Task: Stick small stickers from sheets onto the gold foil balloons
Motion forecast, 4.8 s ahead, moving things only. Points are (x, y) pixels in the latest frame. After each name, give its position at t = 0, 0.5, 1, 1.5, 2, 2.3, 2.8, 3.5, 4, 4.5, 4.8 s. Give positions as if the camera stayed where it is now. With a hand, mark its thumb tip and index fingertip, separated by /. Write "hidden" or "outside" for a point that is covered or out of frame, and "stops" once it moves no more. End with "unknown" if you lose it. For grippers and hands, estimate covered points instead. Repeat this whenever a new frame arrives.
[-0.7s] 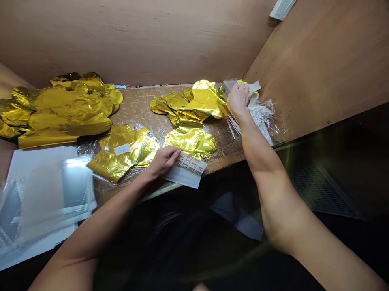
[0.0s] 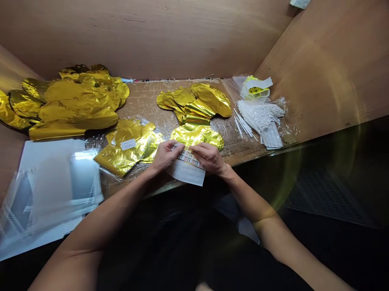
white sticker sheet: (187, 168) (186, 180) (186, 179) (188, 180) (191, 169) (188, 168) (186, 167) (184, 180) (188, 169) (184, 158) (189, 162)
gold foil balloon: (196, 136) (196, 136) (195, 136) (193, 135) (210, 93) (209, 101) (209, 101) (209, 101) (209, 101) hidden hidden
gold foil balloon: hidden hidden hidden hidden (198, 137) (198, 137) (198, 137) (195, 135) (200, 138) (207, 99) (207, 99)
left hand: (185, 146)/(182, 151) (187, 157)/(186, 160) (186, 158)/(185, 160) (191, 160)/(189, 160) (186, 149)/(186, 151) (183, 146)/(180, 152) (183, 144)/(179, 150) (186, 160)/(182, 163) (183, 151)/(181, 153) (178, 140)/(172, 149) (183, 143)/(179, 151)
right hand: (193, 152)/(187, 150) (196, 146)/(196, 149) (196, 148)/(200, 148) (196, 142)/(201, 145) (222, 109)/(222, 108) (198, 156)/(194, 155) (199, 159)/(192, 155) (198, 146)/(198, 146) (202, 126)/(207, 129) (193, 152)/(196, 143) (203, 146)/(206, 153)

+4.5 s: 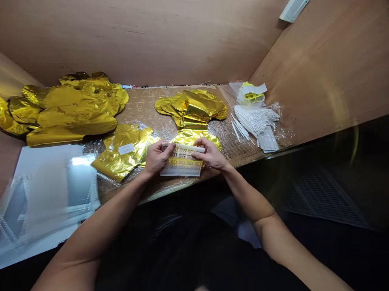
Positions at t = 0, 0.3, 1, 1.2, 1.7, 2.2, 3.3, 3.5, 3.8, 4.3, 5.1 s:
white sticker sheet: (183, 162) (187, 166) (187, 171) (187, 171) (187, 174) (187, 176) (186, 177) (184, 183) (181, 189) (185, 184) (186, 173)
gold foil balloon: (193, 137) (193, 137) (193, 137) (193, 137) (193, 137) (193, 137) (193, 137) (193, 137) (193, 137) (195, 144) (206, 104)
left hand: (176, 144)/(171, 153) (182, 148)/(178, 155) (187, 153)/(183, 155) (187, 155)/(183, 157) (189, 156)/(185, 158) (189, 157)/(186, 159) (187, 152)/(178, 163) (189, 161)/(187, 165) (188, 164)/(187, 168) (188, 164)/(188, 165) (188, 152)/(186, 158)
right hand: (191, 156)/(194, 147) (201, 150)/(205, 157) (202, 155)/(202, 162) (200, 157)/(196, 157) (199, 159)/(195, 158) (193, 159)/(191, 158) (194, 162)/(191, 163) (203, 150)/(202, 152) (198, 154)/(199, 155) (199, 148)/(204, 152) (192, 151)/(191, 151)

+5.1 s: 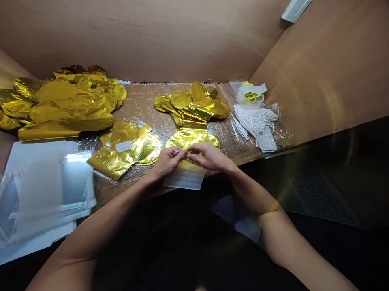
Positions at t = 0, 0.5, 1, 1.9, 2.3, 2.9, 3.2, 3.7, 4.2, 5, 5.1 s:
white sticker sheet: (185, 172) (185, 172) (186, 185) (187, 172) (188, 173) (191, 176) (193, 180) (183, 188) (184, 188) (187, 182) (188, 189)
gold foil balloon: (191, 139) (191, 139) (190, 142) (208, 104) stops
left hand: (187, 151)/(185, 157) (184, 149)/(179, 161) (188, 160)/(187, 162) (185, 151)/(182, 159) (186, 151)/(185, 155) (186, 153)/(184, 157) (192, 160)/(185, 146) (185, 164)/(189, 153) (184, 164)/(190, 157) (186, 163)/(191, 159) (188, 165)/(195, 160)
right hand: (191, 150)/(190, 150) (193, 155)/(192, 157) (197, 150)/(203, 149) (208, 124)/(209, 125) (192, 154)/(191, 153) (194, 152)/(196, 156) (193, 154)/(195, 157) (202, 153)/(203, 155) (199, 154)/(202, 158) (196, 148)/(201, 152) (197, 143)/(202, 147)

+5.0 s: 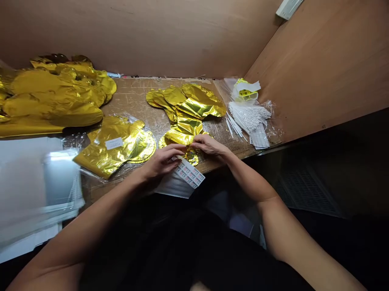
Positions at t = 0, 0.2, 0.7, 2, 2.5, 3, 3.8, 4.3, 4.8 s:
white sticker sheet: (181, 179) (182, 186) (183, 174) (177, 168) (171, 171) (165, 174) (170, 161) (167, 165) (161, 172)
gold foil balloon: (184, 136) (188, 136) (207, 89) (198, 100) (198, 100) (198, 100) hidden hidden hidden
gold foil balloon: hidden hidden (191, 138) (191, 138) (191, 138) (184, 135) (197, 97) stops
left hand: (180, 160)/(185, 156) (182, 162)/(189, 157) (180, 156)/(184, 151) (189, 151)/(183, 156) unknown
right hand: (190, 145)/(195, 149) (191, 140)/(196, 144) (218, 96)/(217, 98) (191, 153)/(188, 154) (192, 148)/(193, 151) (191, 149)/(195, 151) (189, 149)/(185, 149) (188, 151)/(183, 151) (191, 148)/(192, 151)

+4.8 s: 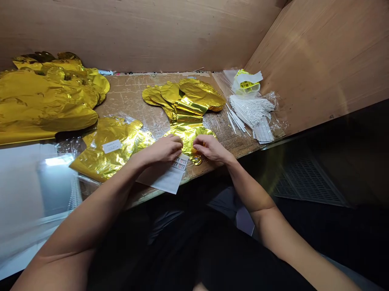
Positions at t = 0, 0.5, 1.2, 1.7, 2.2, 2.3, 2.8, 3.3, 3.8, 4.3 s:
white sticker sheet: (164, 173) (163, 171) (171, 170) (183, 167) (177, 164) (177, 165) (178, 165) (179, 163) (183, 169) (170, 181)
gold foil balloon: (189, 137) (189, 133) (202, 90) (200, 95) stops
left hand: (182, 151)/(179, 155) (182, 150)/(179, 154) (183, 148)/(181, 151) (185, 152)/(179, 151) (186, 146)/(178, 149) (186, 147)/(178, 151) (185, 146)/(181, 145) (183, 135)/(177, 143) (187, 140)/(181, 147) (184, 151)/(186, 153)
right hand: (193, 147)/(194, 149) (191, 149)/(196, 149) (214, 86)/(214, 88) (197, 149)/(198, 150) (196, 147)/(196, 148) (197, 148)/(195, 146) (198, 150)/(197, 150) (195, 151)/(201, 156) (192, 144)/(190, 147) (196, 145)/(200, 149)

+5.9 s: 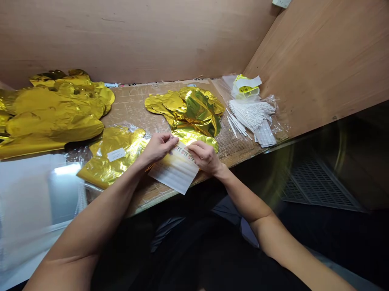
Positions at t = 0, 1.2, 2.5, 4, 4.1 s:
white sticker sheet: (176, 168) (172, 163) (175, 164) (161, 187) (161, 186)
gold foil balloon: (193, 138) (208, 107) (197, 107) stops
left hand: (180, 140)/(173, 148) (176, 138)/(171, 145) (177, 137)/(171, 144) (182, 160)/(185, 160) (182, 160)/(184, 160)
right hand: (189, 150)/(185, 152) (212, 106)/(213, 108) (194, 153)/(188, 148) (192, 154)/(193, 158) (192, 157)/(194, 157)

